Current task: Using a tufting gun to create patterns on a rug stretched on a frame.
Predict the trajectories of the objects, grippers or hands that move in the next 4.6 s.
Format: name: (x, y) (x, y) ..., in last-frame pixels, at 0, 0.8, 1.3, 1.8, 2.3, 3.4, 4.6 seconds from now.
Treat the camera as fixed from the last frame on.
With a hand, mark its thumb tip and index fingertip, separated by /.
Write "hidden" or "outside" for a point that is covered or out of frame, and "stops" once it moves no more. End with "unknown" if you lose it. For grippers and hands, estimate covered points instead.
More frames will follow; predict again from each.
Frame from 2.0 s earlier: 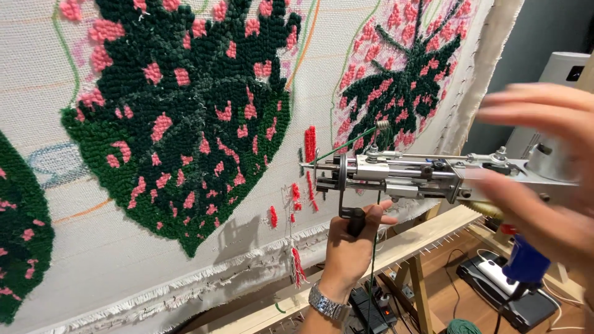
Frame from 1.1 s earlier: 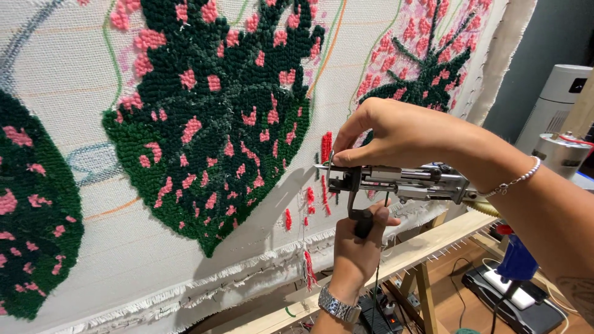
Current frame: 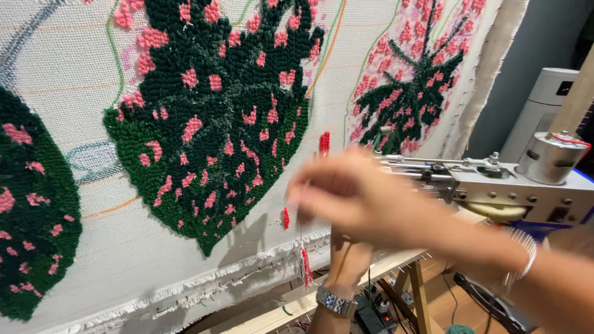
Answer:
tufting gun: (464, 187) (443, 219) (373, 292) (304, 286) (296, 289) (336, 289) (315, 285)
wire threader with tassel: (304, 253) (304, 253) (304, 253) hidden hidden (502, 210) (391, 287)
green yarn strand: (379, 144) (341, 154) (381, 195) (322, 234) (313, 237) (340, 213) (334, 210)
left hand: (379, 204)/(383, 198) (357, 210)/(353, 206) (346, 229)/(352, 185) (341, 229)/(342, 207) (330, 235)/(332, 214) (323, 211)/(349, 189) (350, 207)/(356, 193)
right hand: (295, 203)/(293, 209) (357, 78)/(343, 77) (373, 140)/(371, 144) (321, 195)/(324, 201) (299, 194)/(303, 192) (533, 133)/(535, 131) (372, 207)/(355, 209)

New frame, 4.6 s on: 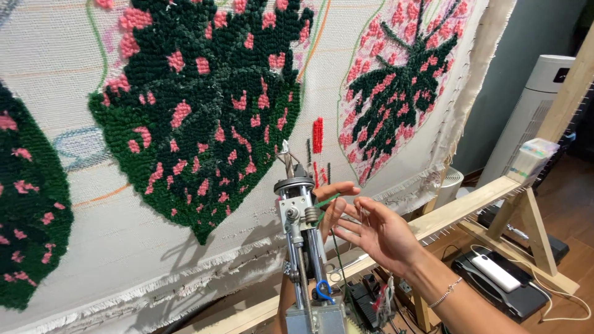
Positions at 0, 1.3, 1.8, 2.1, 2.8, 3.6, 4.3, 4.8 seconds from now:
tufting gun: (308, 278) (330, 290) (324, 284) (330, 289) (314, 285) (307, 285) (319, 288) (302, 286)
wire threader with tassel: (385, 278) (375, 228) hidden hidden hidden (393, 204) (359, 236) (355, 229)
green yarn strand: (327, 202) (353, 218) (350, 216) (354, 216) (340, 218) (335, 216) (342, 221) (331, 222)
left hand: (343, 199)/(350, 185) (356, 209)/(372, 203) (360, 218)/(371, 201) (344, 208)/(370, 200) (364, 218)/(371, 207) (339, 207)/(359, 198) (361, 218)/(369, 216) (343, 210)/(354, 217)
right hand: (366, 199)/(349, 202) (331, 173)/(323, 162) (331, 164)/(323, 151) (331, 167)/(327, 151) (323, 168)/(310, 146) (381, 135)/(366, 139) (389, 154)/(382, 158) (384, 150)/(386, 161)

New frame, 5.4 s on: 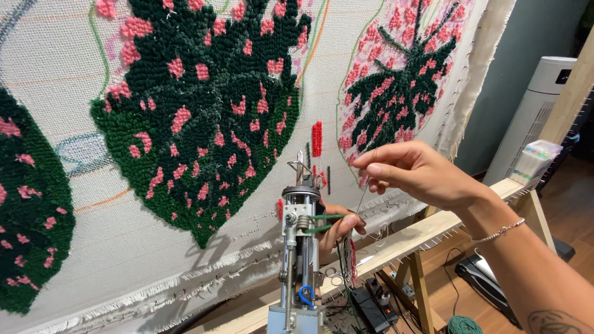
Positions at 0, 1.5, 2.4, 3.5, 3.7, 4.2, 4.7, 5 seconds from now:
tufting gun: (297, 283) (290, 281) (284, 282) (287, 281) (286, 280) (314, 282) stops
wire threader with tassel: (353, 227) (353, 230) (351, 229) (350, 230) (362, 240) (361, 205) (350, 199) (344, 191)
green yarn strand: (327, 219) (320, 226) (314, 224) (316, 222) (316, 221) (346, 227) stops
left hand: (350, 221)/(361, 229) (358, 217)/(363, 225) (352, 217)/(358, 224) (352, 217)/(357, 224) (344, 216)/(359, 220) (347, 223)/(367, 226) (350, 220)/(371, 222) (357, 222)/(378, 222)
right hand: (374, 168)/(356, 164) (388, 162)/(384, 171) (376, 164)/(366, 158) (379, 174)/(360, 174) (382, 159)/(363, 163) (345, 176)/(328, 175) (333, 180)/(322, 173) (335, 178)/(325, 173)

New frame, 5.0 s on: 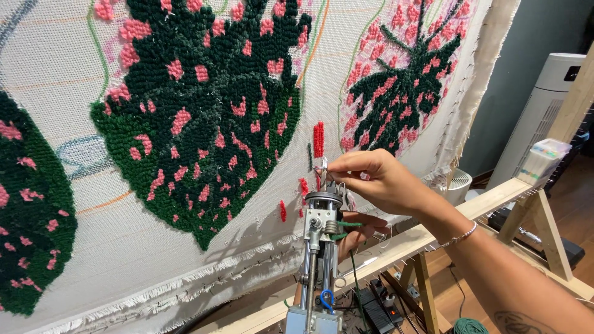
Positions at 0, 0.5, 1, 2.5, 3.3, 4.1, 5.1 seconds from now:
tufting gun: (317, 283) (320, 277) (324, 278) (318, 278) (312, 276) (334, 278) (338, 281)
wire threader with tassel: (346, 193) (340, 179) (319, 176) (301, 164) (300, 156) (314, 166) (312, 167)
green yarn strand: (349, 225) (348, 219) (353, 222) (343, 212) (325, 192) (346, 195) (356, 204)
left hand: (360, 224)/(382, 224) (347, 231)/(378, 220) (371, 226)/(378, 222) (361, 219)/(364, 203) (355, 219)/(336, 174) (360, 226)/(351, 200) (336, 204)/(348, 199)
right hand: (337, 180)/(327, 174) (335, 168)/(332, 152) (340, 179)/(322, 160) (355, 183)/(342, 168) (359, 189)/(353, 172) (349, 182)/(348, 163) (349, 183)/(344, 165)

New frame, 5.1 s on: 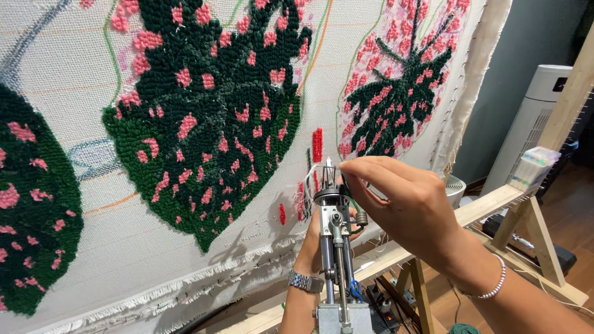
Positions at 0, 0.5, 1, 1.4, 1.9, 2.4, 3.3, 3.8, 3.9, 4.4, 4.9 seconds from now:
tufting gun: (338, 281) (337, 283) (329, 286) (321, 286) (280, 282) (292, 283) (292, 282) (297, 280) (297, 280) (311, 274) (314, 271)
wire threader with tassel: (316, 167) (311, 164) (341, 175) (362, 177) (434, 217) (390, 243) (390, 218) (337, 210) (336, 213) (344, 229) (344, 229)
green yarn strand: (355, 206) (350, 201) (339, 204) (348, 197) (322, 175) (352, 224) (332, 242) (336, 251) (336, 253) (342, 252) (354, 238)
left hand: (335, 206)/(347, 202) (331, 206)/(345, 203) (345, 218)/(354, 215) (374, 235)/(357, 186) (336, 221)/(322, 177) (339, 215)/(343, 206) (332, 215)/(325, 197) (327, 213)/(319, 195) (325, 213)/(317, 196) (315, 203)/(307, 188) (317, 201)/(311, 189)
right hand: (349, 183)/(345, 166) (340, 182)/(331, 168) (343, 172)/(327, 175) (351, 169)/(341, 171) (387, 195)/(379, 193) (359, 220)/(358, 225) (384, 163)/(377, 164) (341, 167)/(343, 166) (340, 169)/(341, 167) (330, 212)/(328, 205) (376, 251)/(378, 266)

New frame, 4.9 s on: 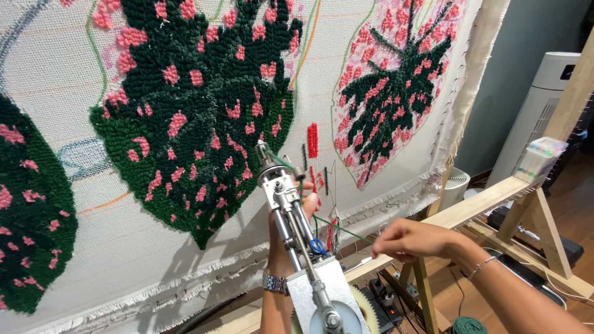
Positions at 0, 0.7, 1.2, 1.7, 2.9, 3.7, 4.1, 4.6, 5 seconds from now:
tufting gun: (311, 269) (305, 277) (326, 264) (297, 269) (415, 243) (423, 188) (447, 179) (427, 186) (415, 185)
green yarn strand: (353, 235) (432, 278) (411, 272) (324, 246) (332, 254) (366, 218) (434, 267) (453, 269) (432, 284)
left hand: (313, 198)/(307, 186) (315, 197)/(315, 191) (320, 197)/(317, 218) (317, 206)/(312, 219) (324, 201)/(317, 195) (344, 204)/(331, 197) (339, 195)/(349, 193) (309, 192)/(327, 206) (295, 185)/(315, 203)
right hand: (375, 247)/(377, 263) (465, 269)/(471, 278) (418, 248)/(416, 244) (328, 231)/(311, 218) (464, 211)/(453, 206) (487, 237)/(473, 223) (521, 224)/(494, 195) (497, 234)/(474, 212) (465, 229)/(440, 213)

